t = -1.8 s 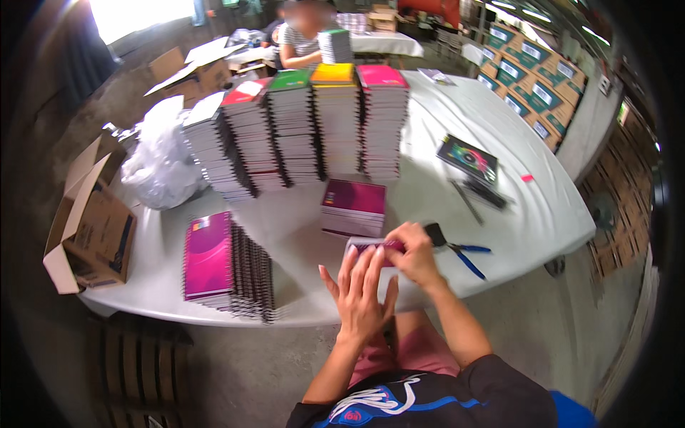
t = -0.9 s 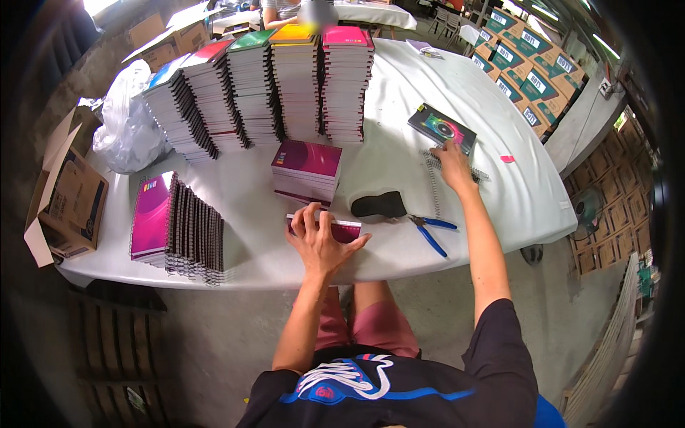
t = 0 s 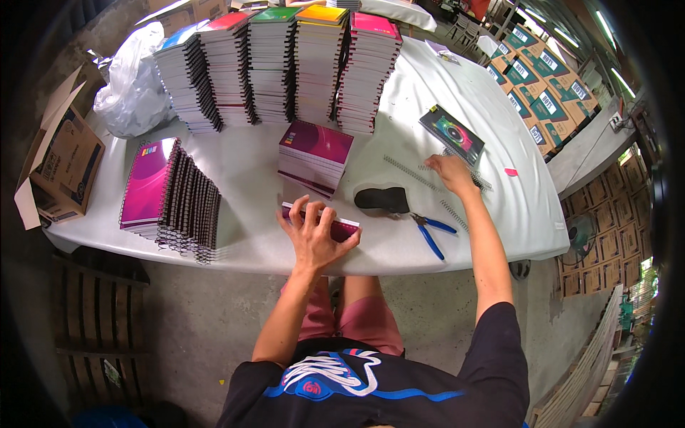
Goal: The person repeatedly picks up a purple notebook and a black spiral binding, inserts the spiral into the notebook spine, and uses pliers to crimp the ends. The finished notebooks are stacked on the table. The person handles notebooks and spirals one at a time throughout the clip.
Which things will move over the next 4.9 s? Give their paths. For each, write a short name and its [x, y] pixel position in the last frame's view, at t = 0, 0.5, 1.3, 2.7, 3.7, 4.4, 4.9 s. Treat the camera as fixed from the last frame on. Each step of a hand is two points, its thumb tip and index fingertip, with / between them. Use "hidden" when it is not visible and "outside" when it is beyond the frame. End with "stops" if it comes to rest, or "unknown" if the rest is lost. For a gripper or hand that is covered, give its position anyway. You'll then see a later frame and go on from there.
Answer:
black spiral coil: [432, 167] [374, 219] [369, 231] [375, 237] [354, 234] [346, 219] [349, 217]
black rubber pad: [382, 199] [382, 199] [382, 199] [372, 221] [331, 210] [339, 209] [339, 209]
left hand: [355, 229]/[333, 219] [351, 230]/[329, 218] [356, 233]/[329, 215] [349, 239]/[323, 223] [345, 239]/[301, 202] [317, 216]/[310, 207] [326, 219]/[301, 200]
right hand: [425, 161]/[434, 165] [373, 220]/[370, 214] [361, 229]/[356, 220] [373, 223]/[357, 214] [347, 217]/[331, 208] [413, 246]/[425, 222] [426, 235]/[434, 217]

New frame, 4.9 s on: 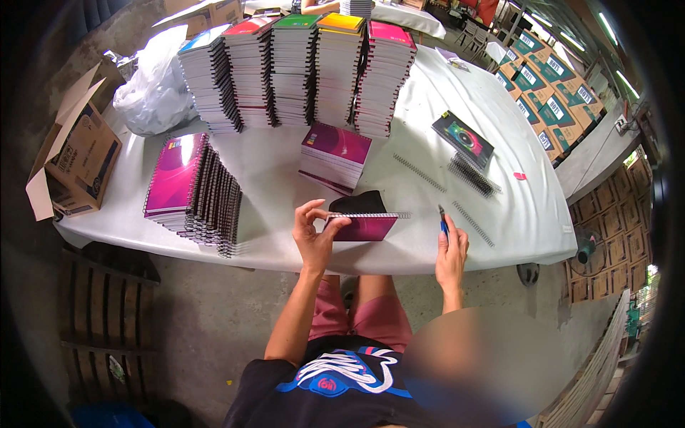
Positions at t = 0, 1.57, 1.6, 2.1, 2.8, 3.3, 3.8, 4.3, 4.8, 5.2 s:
purple notebook: [362, 227] [323, 206] [323, 207] [174, 157] [172, 177] stops
purple notebook: [337, 142] [337, 142] [337, 142] [337, 142] [337, 142] [342, 146] [344, 141] [358, 235] [333, 241] [345, 241]
black spiral coil: [367, 215] [317, 195] [315, 194] [144, 159] [192, 181] [190, 173] stops
black spiral coil: [418, 172] [418, 172] [418, 172] [418, 172] [418, 172] [418, 172] [418, 172] [418, 172] [402, 149] [392, 234]
blue-handled pliers: [444, 223] [419, 224] stops
left hand: [344, 217]/[321, 199] [305, 215]/[240, 207] [300, 216]/[234, 210] [135, 203]/[118, 201] [146, 216]/[144, 198] [133, 294]/[117, 280] [350, 207]/[346, 186] [358, 240]/[364, 222] [345, 249]/[342, 230] [368, 243]/[348, 231]
right hand: [440, 235]/[446, 217] [385, 230]/[395, 201] [376, 227]/[385, 196] [194, 116]/[200, 97] [200, 127]/[199, 122] [353, 147]/[367, 143] [352, 144]/[365, 132] [366, 243]/[368, 224] [400, 160]/[394, 144] [384, 241]/[381, 229]

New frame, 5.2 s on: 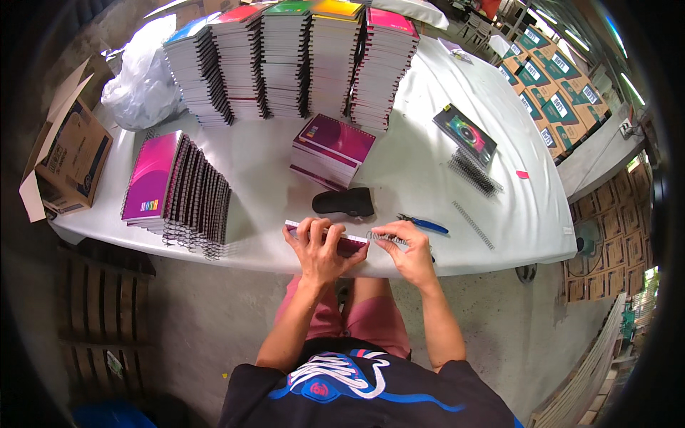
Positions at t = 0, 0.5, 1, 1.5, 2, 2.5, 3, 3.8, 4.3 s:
black spiral coil: [387, 239] [383, 246] [375, 242] [367, 242] [375, 262] [378, 259] [377, 257] [370, 248] [359, 244]
black rubber pad: [342, 202] [342, 202] [342, 202] [342, 202] [342, 203] [376, 230] [376, 228] [354, 217] [352, 208]
left hand: [362, 244]/[341, 232] [364, 246]/[343, 231] [355, 246]/[334, 237] [349, 245]/[326, 233] [350, 251]/[323, 236] [355, 249]/[323, 236] [356, 254]/[327, 234] [350, 241]/[313, 201] [352, 248]/[310, 205]
right hand: [379, 243]/[376, 231] [374, 252]/[369, 241] [372, 247]/[366, 235] [366, 244]/[360, 228] [362, 216]/[351, 197] [373, 238]/[367, 232] [375, 232]/[365, 223] [351, 221]/[342, 213] [355, 219]/[345, 212]

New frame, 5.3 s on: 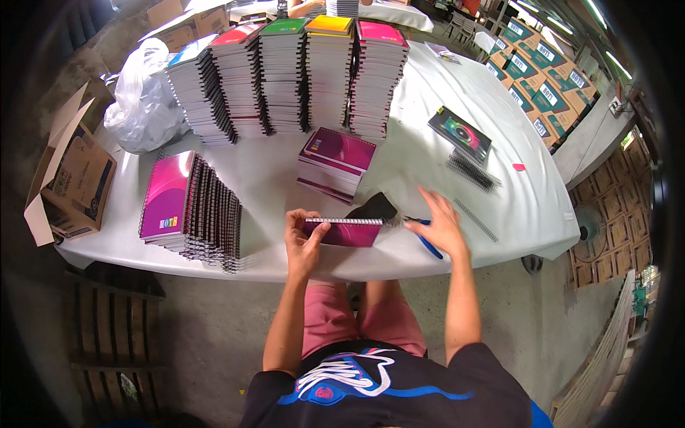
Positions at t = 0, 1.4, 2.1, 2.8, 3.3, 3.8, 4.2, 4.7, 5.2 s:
purple notebook: [345, 232] [329, 219] [237, 141] [171, 190] stops
purple notebook: [338, 150] [338, 150] [338, 150] [338, 150] [338, 150] [332, 212] [368, 233] [362, 234] [359, 232]
black spiral coil: [349, 221] [329, 200] [226, 160] [192, 194] [188, 189] stops
black spiral coil: [476, 220] [476, 220] [476, 220] [476, 220] [476, 220] [476, 220] [476, 220] [419, 234] [392, 231]
left hand: [329, 223]/[309, 216] [293, 224]/[271, 208] [130, 271]/[108, 255] [167, 232]/[147, 216] [142, 260]/[123, 248] [360, 261]/[346, 232] [350, 236]/[354, 221] [378, 237]/[349, 224] [376, 235]/[348, 219]
right hand: [410, 224]/[422, 190] [412, 246]/[418, 232] [249, 81]/[243, 60] [192, 137]/[186, 136] [305, 120]/[319, 104] [349, 217]/[354, 203] [455, 207]/[472, 183] [405, 237]/[405, 221] [383, 230]/[376, 222]

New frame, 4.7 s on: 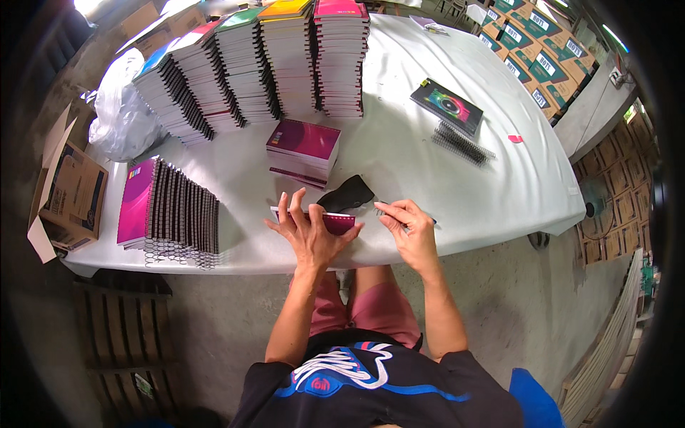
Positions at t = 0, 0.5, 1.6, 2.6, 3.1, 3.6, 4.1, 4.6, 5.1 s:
purple notebook: [326, 223] [320, 222] [323, 216] [304, 242] [312, 235] [311, 235] [301, 229] [313, 232] [327, 237]
black spiral coil: [394, 217] [364, 217] [368, 213] [362, 238] [372, 239] [365, 246] [363, 250] [347, 239] [343, 238]
black rubber pad: [347, 195] [347, 195] [347, 195] [370, 177] [365, 210] [354, 216] [335, 231] [313, 219] [310, 207]
left hand: [355, 222]/[321, 212] [352, 221]/[319, 206] [359, 216]/[328, 200] [343, 239]/[314, 223] [346, 236]/[318, 220] [342, 237]/[309, 218] [341, 237]/[311, 210] [340, 242]/[294, 205] [346, 249]/[304, 204]
right hand: [380, 221]/[378, 204] [356, 216]/[348, 208] [362, 216]/[355, 206] [367, 190]/[360, 179] [367, 220]/[352, 216] [352, 221]/[340, 211] [342, 227]/[329, 221] [329, 218]/[314, 210] [326, 210]/[318, 201]

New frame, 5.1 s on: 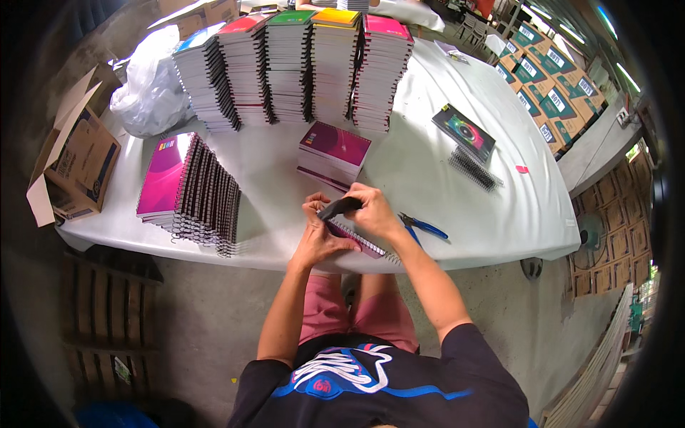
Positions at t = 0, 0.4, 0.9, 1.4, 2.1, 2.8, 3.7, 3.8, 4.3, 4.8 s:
purple notebook: [353, 238] [344, 221] [347, 215] [361, 199] [343, 217] [170, 173] stops
purple notebook: [335, 143] [335, 143] [335, 143] [335, 143] [335, 143] [335, 143] [340, 148] [336, 145] [357, 152] [375, 222]
black spiral coil: [364, 241] [352, 209] [354, 210] [371, 197] [338, 196] [188, 174] stops
black rubber pad: [339, 208] [411, 189] stops
blue-handled pliers: [420, 227] [420, 227] [391, 244] [376, 265] [444, 227] stops
left hand: [361, 253]/[325, 206] [325, 211]/[311, 202] [351, 223]/[337, 217] [351, 226]/[349, 222] [287, 212]/[277, 198] [157, 208]/[146, 195] [172, 296]/[147, 277] [233, 262]/[205, 247] [344, 219]/[340, 194] [380, 233]/[371, 212]
right hand: [347, 214]/[341, 204] [414, 211]/[432, 180] [381, 258]/[382, 231] [385, 257]/[365, 253] [382, 221]/[382, 193] [185, 135]/[188, 124] [354, 151]/[368, 144] [348, 150]/[365, 141] [363, 161]/[378, 150] [454, 177]/[461, 164]

